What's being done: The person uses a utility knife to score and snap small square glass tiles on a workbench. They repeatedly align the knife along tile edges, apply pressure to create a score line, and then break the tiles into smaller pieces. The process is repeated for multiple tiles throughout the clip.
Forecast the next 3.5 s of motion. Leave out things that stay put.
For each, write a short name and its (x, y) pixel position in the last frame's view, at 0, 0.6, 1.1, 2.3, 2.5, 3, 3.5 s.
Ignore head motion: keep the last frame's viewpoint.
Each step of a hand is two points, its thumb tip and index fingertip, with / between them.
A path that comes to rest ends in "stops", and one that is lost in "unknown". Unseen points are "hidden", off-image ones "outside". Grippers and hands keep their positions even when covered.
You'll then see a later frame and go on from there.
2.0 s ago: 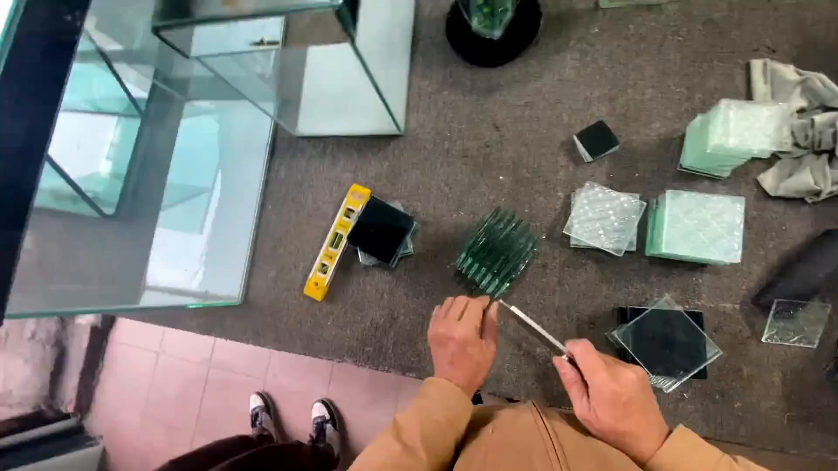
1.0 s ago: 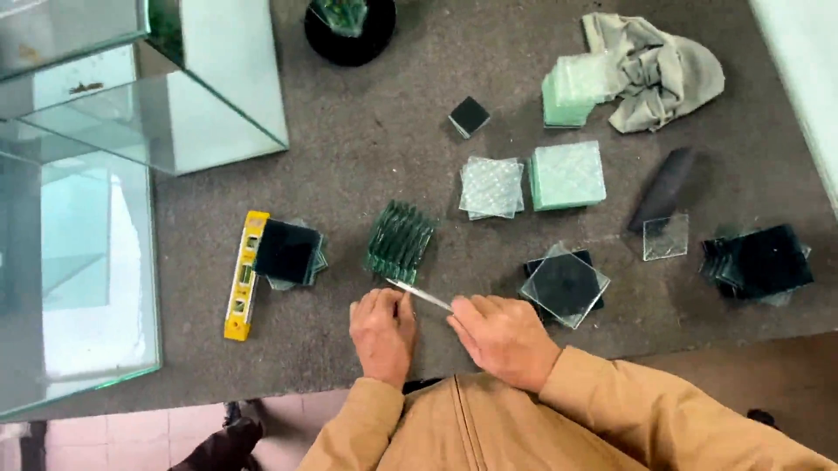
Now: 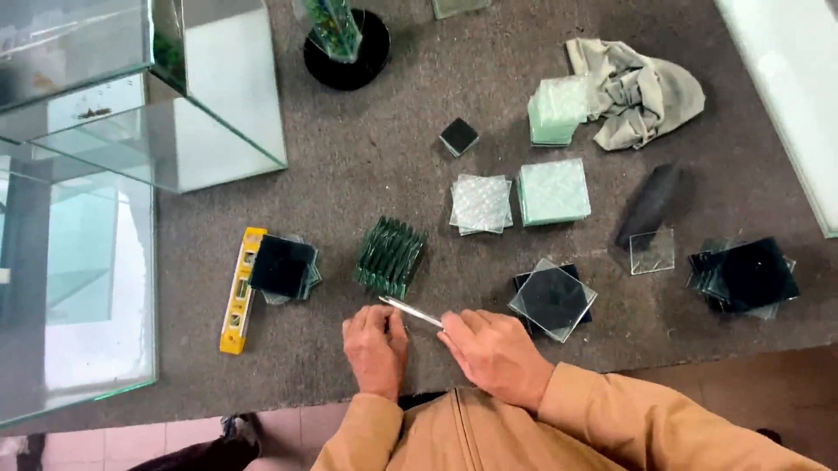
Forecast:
silver utility knife: (419, 314) (425, 312) (445, 327) (480, 302) (491, 297) (452, 322) (462, 306)
left hand: (393, 307)/(393, 318) (395, 308)/(390, 323) (394, 307)/(393, 318) (405, 254)/(395, 270) (395, 275)/(391, 291) (388, 300)/(377, 315) (394, 285)/(383, 300)
right hand: (439, 334)/(454, 330) (446, 331)/(464, 333) (466, 350)/(476, 348) (491, 326)/(497, 327) (502, 320)/(507, 328) (458, 342)/(469, 342) (461, 330)/(477, 325)

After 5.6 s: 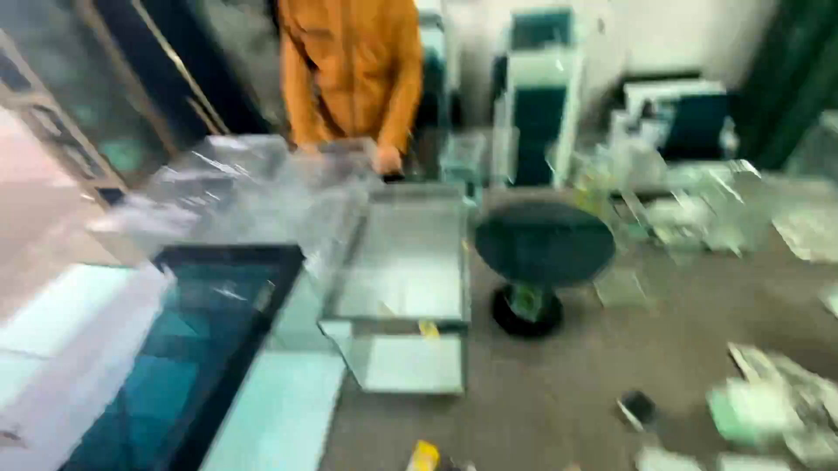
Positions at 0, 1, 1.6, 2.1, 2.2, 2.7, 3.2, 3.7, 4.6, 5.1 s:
left hand: outside/(559, 406) outside outside/(576, 461) outside/(573, 463) outside/(573, 458) outside outside outside outside outside

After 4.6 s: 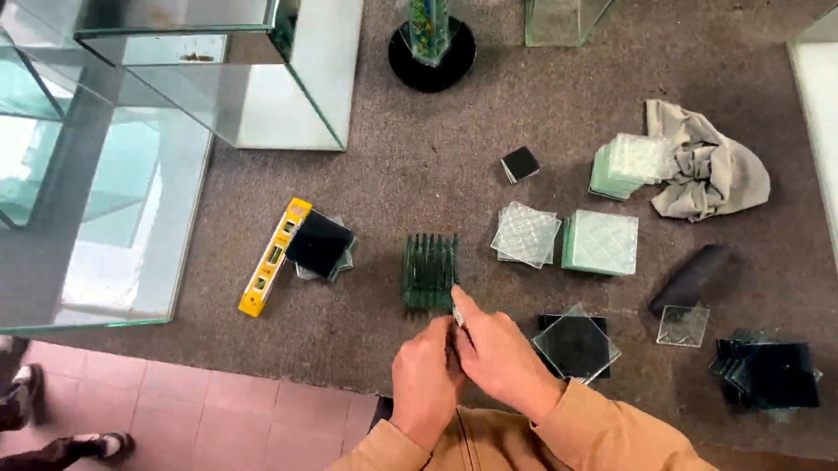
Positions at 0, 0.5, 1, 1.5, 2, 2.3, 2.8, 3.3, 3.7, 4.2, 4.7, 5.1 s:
silver utility knife: (458, 315) (469, 320) (460, 321) (453, 349) (505, 298) (486, 264) (487, 263) (482, 258) (470, 285) (474, 297) (476, 303) (471, 311)
left hand: (456, 344)/(449, 350) (444, 319)/(441, 318) (449, 308)/(448, 318) (452, 313)/(448, 327) (451, 314)/(448, 333) (453, 314)/(448, 326) (452, 315)/(447, 332) (452, 315)/(449, 333) (452, 321)/(447, 337) (457, 324)/(446, 339) (455, 324)/(452, 347) (457, 327)/(448, 349)
right hand: (461, 329)/(452, 293) (479, 343)/(489, 331) (468, 368)/(475, 334) (477, 371)/(471, 357) (527, 341)/(544, 341) (509, 301)/(508, 312) (504, 289)/(520, 291) (498, 286)/(510, 285) (490, 306)/(506, 300) (497, 320)/(499, 305) (502, 323)/(511, 316) (505, 329)/(514, 323)

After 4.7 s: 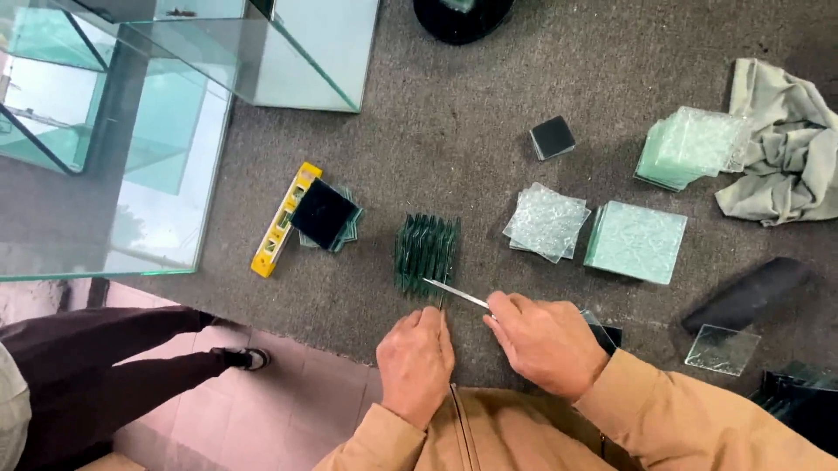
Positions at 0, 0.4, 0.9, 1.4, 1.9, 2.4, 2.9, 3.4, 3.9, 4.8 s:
silver utility knife: (462, 296) (455, 304) (452, 304) (458, 300) (471, 303) (472, 310) (470, 310) (471, 300) (464, 304) (529, 229)
left hand: (441, 313)/(434, 336) (445, 315)/(433, 336) (440, 321)/(432, 337) (437, 319)/(427, 339) (440, 318)/(430, 338) (440, 321)/(431, 333) (441, 320)/(434, 332) (441, 322)/(432, 342) (439, 324)/(431, 342) (436, 291)/(428, 321)
right hand: (487, 321)/(498, 315) (489, 329)/(501, 323) (486, 330)/(501, 330) (496, 325)/(505, 325) (502, 323)/(501, 323) (510, 330)/(505, 322) (508, 325)/(505, 320) (515, 322)/(510, 319) (515, 326)/(512, 322) (535, 260)/(561, 281)

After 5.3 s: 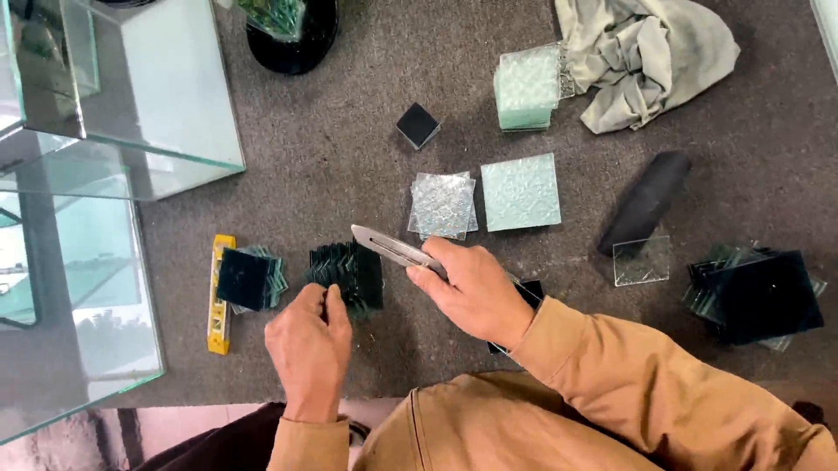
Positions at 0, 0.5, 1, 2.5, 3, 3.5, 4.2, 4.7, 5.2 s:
silver utility knife: (397, 251) (366, 265) (372, 316) (364, 335) (370, 329) (357, 332) (395, 297) (446, 318) (448, 356)
left hand: (333, 289)/(330, 325) (357, 320)/(355, 348) (363, 326)/(364, 353) (375, 330)/(372, 339) (376, 328)/(373, 351) (373, 329)/(374, 343) (366, 328)/(368, 349) (320, 347)/(296, 328) (343, 324)/(320, 287)
right hand: (412, 270)/(440, 280) (387, 277)/(415, 281) (402, 328)/(422, 325) (393, 338)/(413, 330) (396, 329)/(416, 324) (387, 333)/(406, 327) (418, 328)/(439, 338) (459, 349)/(477, 374) (442, 373)/(467, 394)

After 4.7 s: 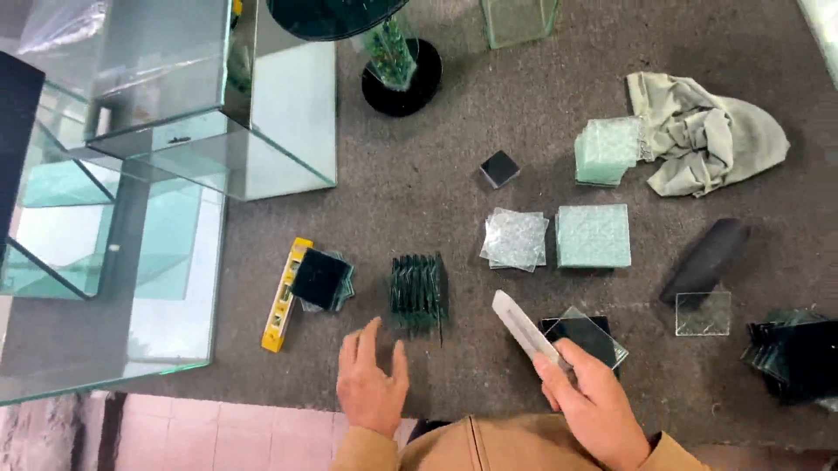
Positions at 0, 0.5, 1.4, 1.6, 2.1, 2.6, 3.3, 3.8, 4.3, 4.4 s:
silver utility knife: (528, 332) (506, 383) (492, 389) (493, 389) (495, 386) (498, 384) (494, 378) (499, 348) (526, 266) (487, 294)
stack of dark green glass tiles: (418, 290) (421, 294) (434, 270) stops
left hand: (400, 345)/(380, 324) (418, 330)/(396, 295) (417, 256)/(414, 255) (412, 260)/(409, 239) (393, 348)/(372, 328) (423, 328)/(404, 311) (443, 283)/(422, 285) (442, 280)/(435, 286) (448, 283)/(444, 288) (448, 284)/(445, 289)
right hand: (540, 362)/(555, 390) (500, 399)/(522, 425) (484, 413)/(505, 427) (485, 411)/(504, 428) (493, 408)/(508, 421) (494, 399)/(509, 419) (492, 399)/(502, 407) (496, 368)/(494, 381) (511, 302)/(498, 307) (500, 308)/(489, 315)

